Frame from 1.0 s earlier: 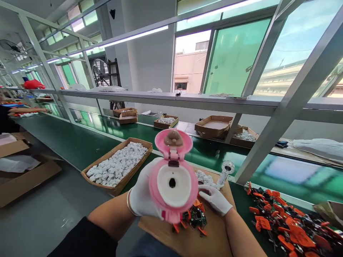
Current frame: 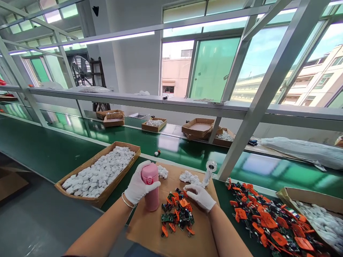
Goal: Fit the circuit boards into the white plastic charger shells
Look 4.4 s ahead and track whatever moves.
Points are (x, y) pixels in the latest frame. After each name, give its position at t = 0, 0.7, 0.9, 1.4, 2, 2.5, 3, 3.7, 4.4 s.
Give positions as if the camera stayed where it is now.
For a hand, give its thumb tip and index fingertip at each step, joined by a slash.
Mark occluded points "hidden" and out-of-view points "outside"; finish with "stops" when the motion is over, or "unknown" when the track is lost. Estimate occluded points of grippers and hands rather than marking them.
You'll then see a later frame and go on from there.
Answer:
pink flip-top bottle: (151, 187) (153, 188) (154, 189) (148, 158) (193, 74) stops
smartphone: (204, 101) (204, 101) (204, 101) (204, 101) (204, 101) hidden hidden (249, 72) (233, 73)
left hand: (157, 181)/(150, 163) (153, 182)/(153, 175) (151, 180)/(151, 175) (162, 174)/(157, 164) (199, 82)/(192, 82) unknown
right hand: (186, 193)/(184, 190) (186, 192)/(183, 190) (186, 193)/(183, 190) (186, 192)/(183, 189) (186, 191)/(183, 187) (186, 191)/(183, 186) (187, 191)/(183, 186) (187, 187)/(186, 183) (188, 188)/(187, 184)

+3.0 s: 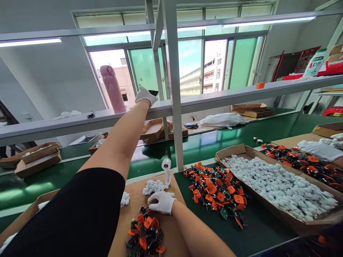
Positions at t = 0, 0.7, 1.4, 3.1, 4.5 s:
smartphone: hidden (144, 84) (137, 85) (152, 109) hidden
right hand: (151, 209)/(147, 204) (149, 205)/(148, 201) (149, 206)/(149, 201) (151, 208)/(149, 206) (170, 192)/(169, 191)

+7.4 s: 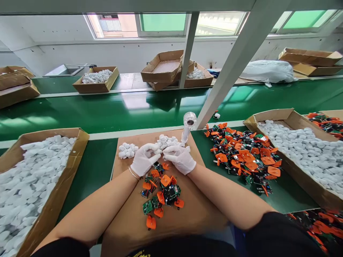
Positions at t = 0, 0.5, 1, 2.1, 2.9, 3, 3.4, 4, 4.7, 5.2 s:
circuit board with orange plug plate: hidden hidden (158, 163) (162, 158) (163, 157) (162, 157) (163, 157) (163, 159) (164, 159) (164, 162)
white plastic charger shell: (162, 151) (163, 156) (165, 159) (165, 154) (168, 155) (167, 156) (169, 155) (168, 157) (169, 157) (167, 162)
left hand: (161, 155)/(157, 150) (163, 160)/(160, 155) (164, 162)/(166, 162) (161, 159)/(163, 152) (165, 163)/(164, 152) (164, 163)/(163, 152) (165, 164)/(162, 153) (165, 164)/(163, 155) (165, 165)/(164, 154) (166, 167)/(166, 157)
right hand: (163, 157)/(164, 153) (165, 157)/(165, 154) (162, 166)/(164, 158) (169, 154)/(169, 150) (170, 154)/(169, 148) (170, 153)/(168, 146) (170, 153)/(169, 148) (168, 158)/(167, 155) (169, 159)/(169, 154) (167, 163)/(167, 157)

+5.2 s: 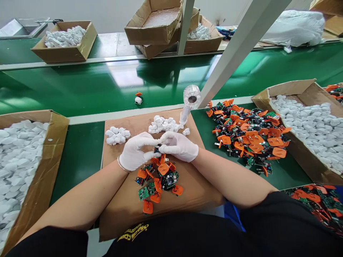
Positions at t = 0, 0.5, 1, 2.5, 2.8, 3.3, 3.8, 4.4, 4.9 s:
circuit board with orange plug plate: (158, 149) (160, 149) (161, 149) hidden hidden (159, 151) (160, 148) (161, 151) (167, 150)
left hand: (160, 154)/(161, 143) (158, 151)/(162, 143) (162, 153)/(162, 150) (168, 158)/(165, 150) (165, 153)/(164, 148) (167, 156)/(163, 147) (164, 150)/(162, 143) (164, 152)/(162, 143) (163, 153)/(161, 151)
right hand: (161, 150)/(162, 143) (162, 156)/(168, 143) (162, 159)/(167, 144) (159, 157)/(160, 144) (160, 154)/(161, 143) (159, 154)/(155, 144) (162, 147)/(157, 140) (163, 153)/(157, 140) (158, 161)/(156, 150)

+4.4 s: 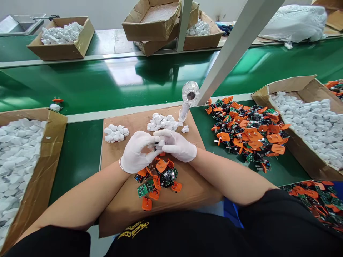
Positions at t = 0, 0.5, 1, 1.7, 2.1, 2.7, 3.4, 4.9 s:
white plastic charger shell: (161, 143) (158, 150) hidden hidden hidden (157, 155) (158, 154) hidden
left hand: (162, 149)/(161, 140) (162, 150)/(159, 148) (163, 150)/(160, 152) (167, 157)/(158, 150) (163, 154)/(157, 149) (166, 163)/(167, 145) (164, 161)/(168, 143) (164, 152)/(161, 151)
right hand: (161, 150)/(156, 137) (157, 158)/(154, 147) (157, 164)/(152, 148) (157, 165)/(155, 155) (155, 162)/(156, 151) (163, 156)/(165, 147) (163, 152)/(167, 149) (155, 161)/(154, 154)

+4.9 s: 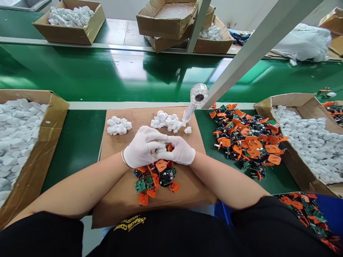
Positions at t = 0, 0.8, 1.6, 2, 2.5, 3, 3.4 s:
left hand: (167, 150)/(165, 148) (165, 152)/(167, 137) (165, 146)/(164, 142) (167, 148)/(162, 142) (166, 153)/(166, 137) (166, 149)/(164, 140) (165, 155)/(162, 149)
right hand: (157, 158)/(156, 151) (161, 146)/(158, 144) (163, 145)/(164, 144) (161, 144)/(157, 141) (163, 140)/(160, 140) (162, 146)/(160, 142) (160, 158)/(157, 148)

